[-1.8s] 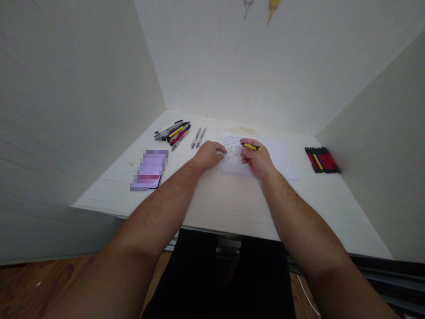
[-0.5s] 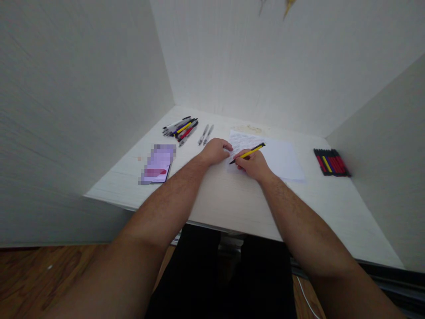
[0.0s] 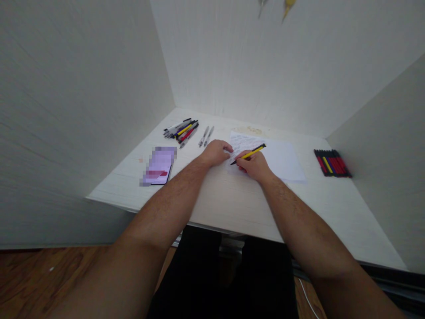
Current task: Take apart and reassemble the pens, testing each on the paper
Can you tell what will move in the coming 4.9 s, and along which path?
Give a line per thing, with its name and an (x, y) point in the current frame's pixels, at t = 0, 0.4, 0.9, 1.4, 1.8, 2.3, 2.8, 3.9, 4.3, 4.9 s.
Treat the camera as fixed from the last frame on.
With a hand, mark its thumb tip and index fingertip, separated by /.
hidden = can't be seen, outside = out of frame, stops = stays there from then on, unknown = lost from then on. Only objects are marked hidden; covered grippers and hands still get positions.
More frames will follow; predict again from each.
yellow pen with black grip: (248, 154) (248, 154) (247, 156) (249, 153) (247, 155) (250, 153) (245, 153) (252, 145) stops
left hand: (228, 156)/(232, 152) (228, 156)/(232, 152) (228, 156)/(232, 152) (228, 156)/(232, 152) (229, 156)/(232, 152) (229, 156)/(232, 152) (228, 155)/(232, 152) (243, 155)/(243, 153) (241, 156)/(241, 156) (242, 157)/(240, 156)
right hand: (238, 160)/(236, 160) (237, 160)/(235, 160) (237, 161)/(234, 160) (238, 160)/(236, 161) (236, 161)/(234, 160) (239, 157)/(238, 158) (253, 147)/(249, 142) (255, 137)/(259, 140) stops

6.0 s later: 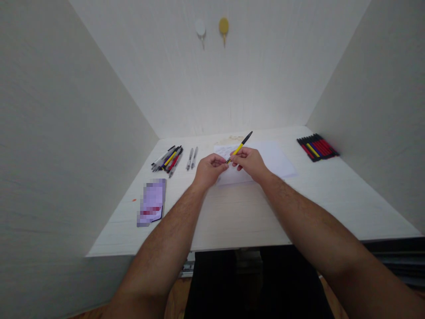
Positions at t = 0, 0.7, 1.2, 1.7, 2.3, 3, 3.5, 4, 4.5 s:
yellow pen with black grip: (240, 147) (250, 138) (273, 120) (325, 134) (325, 143) (324, 144) (323, 143) stops
left hand: (229, 166)/(225, 164) (220, 163)/(218, 164) stops
right hand: (229, 158)/(230, 156) (245, 149)/(243, 146) (268, 136)/(268, 136) (328, 146)/(327, 146) (335, 151)/(331, 151) (333, 151)/(332, 150) (333, 149)/(331, 150) (331, 149)/(330, 150) (318, 146)/(314, 147)

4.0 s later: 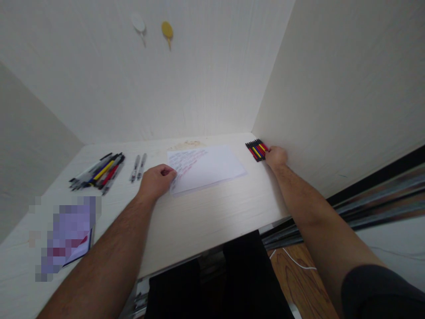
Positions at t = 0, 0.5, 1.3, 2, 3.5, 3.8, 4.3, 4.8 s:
red pen barrel: (110, 175) (110, 175) (110, 175) hidden (126, 171) (126, 171) (125, 172) (151, 158)
black pen grip section: (120, 160) (120, 160) (120, 160) hidden (126, 162) (126, 162) (127, 163) (154, 146)
left hand: (175, 173)/(173, 174) (175, 174)/(174, 174) (177, 180)/(177, 177) (127, 173)/(118, 172) (129, 178)/(118, 176) (128, 176)/(116, 177) (126, 179)/(116, 178) (151, 166)/(151, 170)
right hand: (269, 152)/(269, 153) (260, 149)/(258, 150) (205, 163)/(204, 165) stops

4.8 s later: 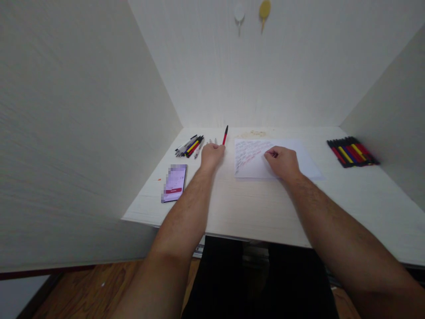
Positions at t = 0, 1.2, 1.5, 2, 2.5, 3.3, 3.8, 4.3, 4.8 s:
red pen barrel: (224, 140) (254, 154) stops
black pen grip section: (226, 130) (266, 147) stops
left hand: (222, 147)/(221, 151) (246, 160)/(244, 159) (247, 161)/(246, 158) (249, 162)/(247, 159) (248, 160)/(248, 161) (248, 161)/(246, 158) (247, 161)/(246, 162) stops
right hand: (267, 154)/(266, 156) (272, 142)/(272, 145) (271, 140)/(274, 146) (272, 140)/(274, 148) (273, 140)/(275, 147) (273, 140)/(275, 146) (272, 140)/(274, 143) (272, 138)/(276, 146) (273, 139)/(277, 148)

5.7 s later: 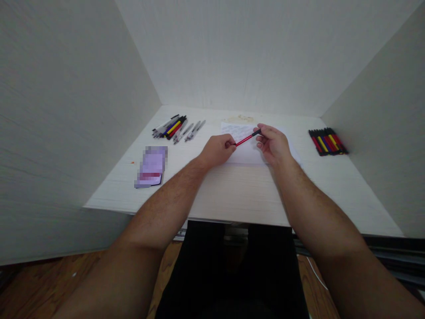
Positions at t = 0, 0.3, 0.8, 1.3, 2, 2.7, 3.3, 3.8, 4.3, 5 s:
black pen grip section: (256, 133) (257, 135) (256, 134) (256, 132) (258, 130) (263, 130) (267, 126) (283, 123) (283, 124) (266, 127)
thin ink refill: hidden hidden hidden hidden hidden hidden hidden (259, 131) (259, 131) (247, 140)
right hand: (260, 128)/(261, 127) (259, 125)/(263, 133) (259, 131)/(261, 128) (258, 126)/(262, 132) (257, 130)/(259, 128) (254, 129)/(259, 134) (261, 122)/(263, 128) (276, 117)/(276, 125) (278, 118)/(277, 125) (259, 122)/(262, 129)

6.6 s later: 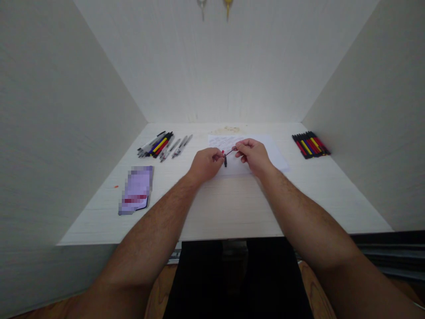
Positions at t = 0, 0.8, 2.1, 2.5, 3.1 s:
thin ink refill: (230, 152) (229, 151) (232, 163) stops
left hand: (222, 159)/(223, 160) (223, 158)/(225, 159) (204, 153)/(206, 154) (211, 161)/(211, 159) (211, 161)/(210, 159)
right hand: (236, 144)/(238, 146) (232, 148)/(232, 148) (254, 148)/(252, 148) (252, 150)/(252, 150) (251, 150)/(251, 150)

